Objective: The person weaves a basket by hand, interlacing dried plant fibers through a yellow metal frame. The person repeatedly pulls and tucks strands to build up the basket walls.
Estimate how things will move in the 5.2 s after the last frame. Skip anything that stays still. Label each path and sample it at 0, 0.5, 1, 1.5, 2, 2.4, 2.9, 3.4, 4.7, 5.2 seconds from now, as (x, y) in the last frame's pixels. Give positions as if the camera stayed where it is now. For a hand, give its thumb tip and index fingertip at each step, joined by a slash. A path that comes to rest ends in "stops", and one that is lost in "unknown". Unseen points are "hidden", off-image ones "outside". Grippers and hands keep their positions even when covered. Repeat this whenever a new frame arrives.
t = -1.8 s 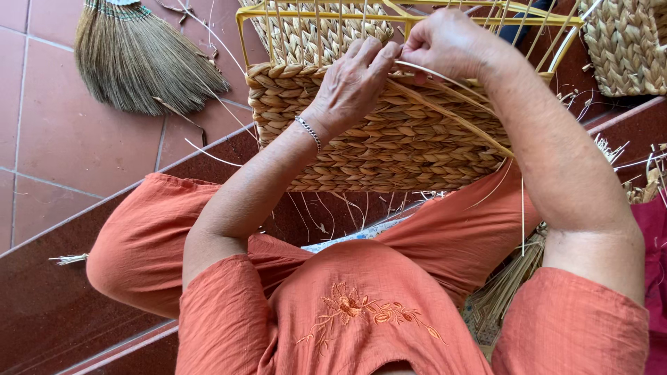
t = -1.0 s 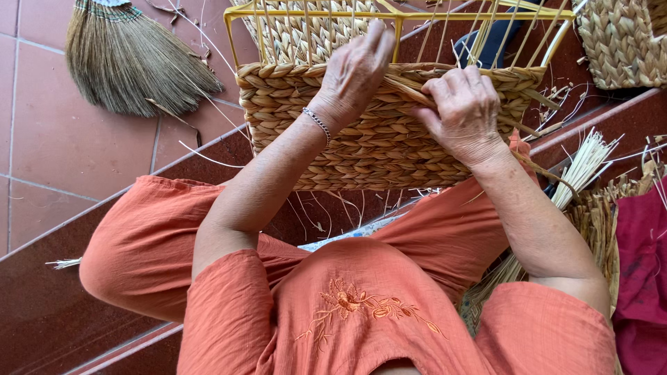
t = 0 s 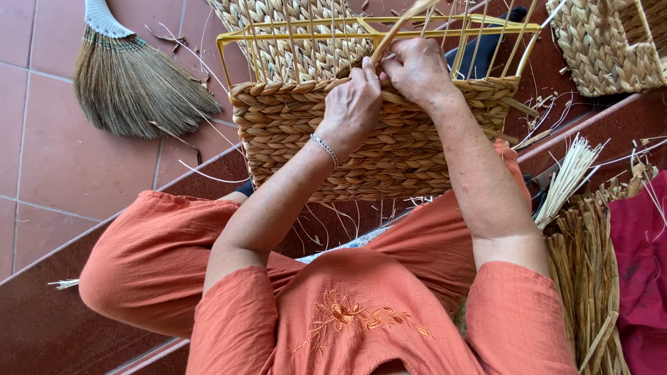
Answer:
flat dried fiber strand: (401, 23) (401, 16) (323, 82) (308, 99) (289, 54) (402, 73) (435, 97) (479, 96) (487, 101) hidden
left hand: (369, 83)/(361, 64) (363, 87)/(365, 73) (357, 26)/(358, 28) (360, 56)/(351, 45) (232, 68)/(219, 61) (242, 79)/(246, 93) (221, 74)/(233, 95) (222, 65)/(201, 61) (409, 83)/(395, 78) (384, 77)/(376, 76)
right hand: (385, 63)/(382, 60) (393, 57)/(390, 55) (407, 43)/(404, 43) (388, 83)/(397, 77) (416, 86)/(419, 90) (497, 94)/(479, 108) (541, 99)/(510, 114) (577, 101)/(541, 112) (418, 86)/(422, 84) (402, 83)/(424, 85)

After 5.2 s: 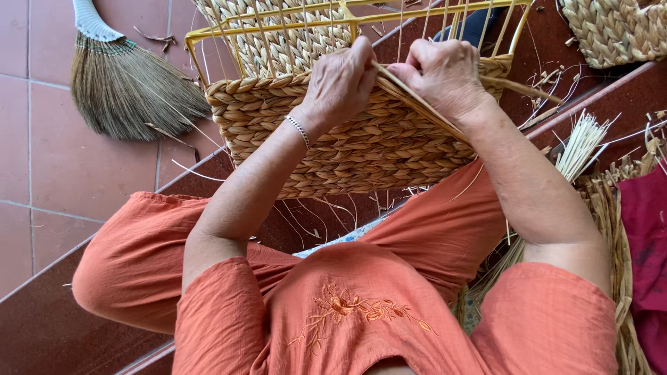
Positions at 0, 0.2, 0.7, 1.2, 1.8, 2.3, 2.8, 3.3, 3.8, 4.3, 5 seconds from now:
woven basket with yellow metal frame: (352, 110) (351, 110) (350, 109) (348, 96) (350, 100) (365, 121) (355, 110) (351, 109) (350, 109) (350, 107) (342, 107)
long dried fiber strand: hidden hidden hidden hidden (627, 122) (526, 135) (516, 103) (513, 77) (484, 124) (459, 110) hidden
left hand: (372, 62)/(363, 62) (360, 52)/(365, 35) (372, 58)/(369, 45) (343, 59)/(349, 41) (358, 51)/(354, 44) (371, 81)/(366, 81) (373, 50)/(365, 33) (386, 58)/(394, 51) (415, 50)/(400, 52) (390, 52)/(382, 51) (394, 60)/(412, 47)
right hand: (390, 68)/(413, 69) (422, 76)/(431, 74) (483, 83)/(492, 79) (633, 176)/(637, 174) (624, 133)/(639, 121) (401, 74)/(417, 78) (394, 67)/(411, 63) (451, 64)/(464, 64) (475, 48)/(487, 55) (417, 63)/(443, 60) (472, 56)/(472, 51)

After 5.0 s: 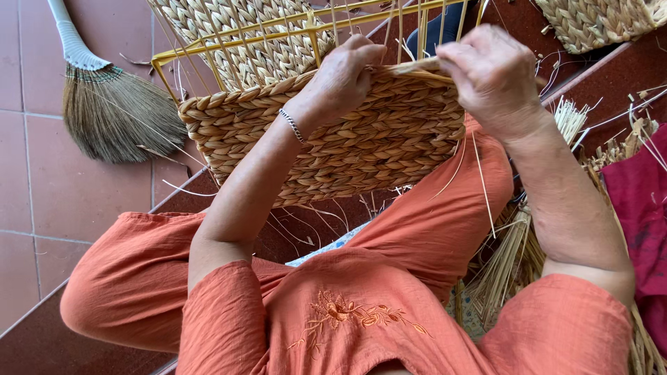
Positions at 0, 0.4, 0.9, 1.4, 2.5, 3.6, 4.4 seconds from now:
woven basket with yellow metal frame: (323, 117) (324, 116) (321, 117) (317, 117) (314, 119) (315, 115) (309, 116)
left hand: (369, 67)/(385, 53) (399, 70)/(380, 70) (372, 73)/(372, 67) (365, 49)/(354, 8) (401, 49)/(396, 48) (411, 27)/(413, 26) (410, 39)/(409, 30)
right hand: (439, 57)/(438, 52) (445, 49)/(445, 49) (413, 68)/(424, 49) (451, 62)/(452, 62) (463, 42)/(474, 42) (441, 61)/(448, 59) (468, 27)/(474, 15)

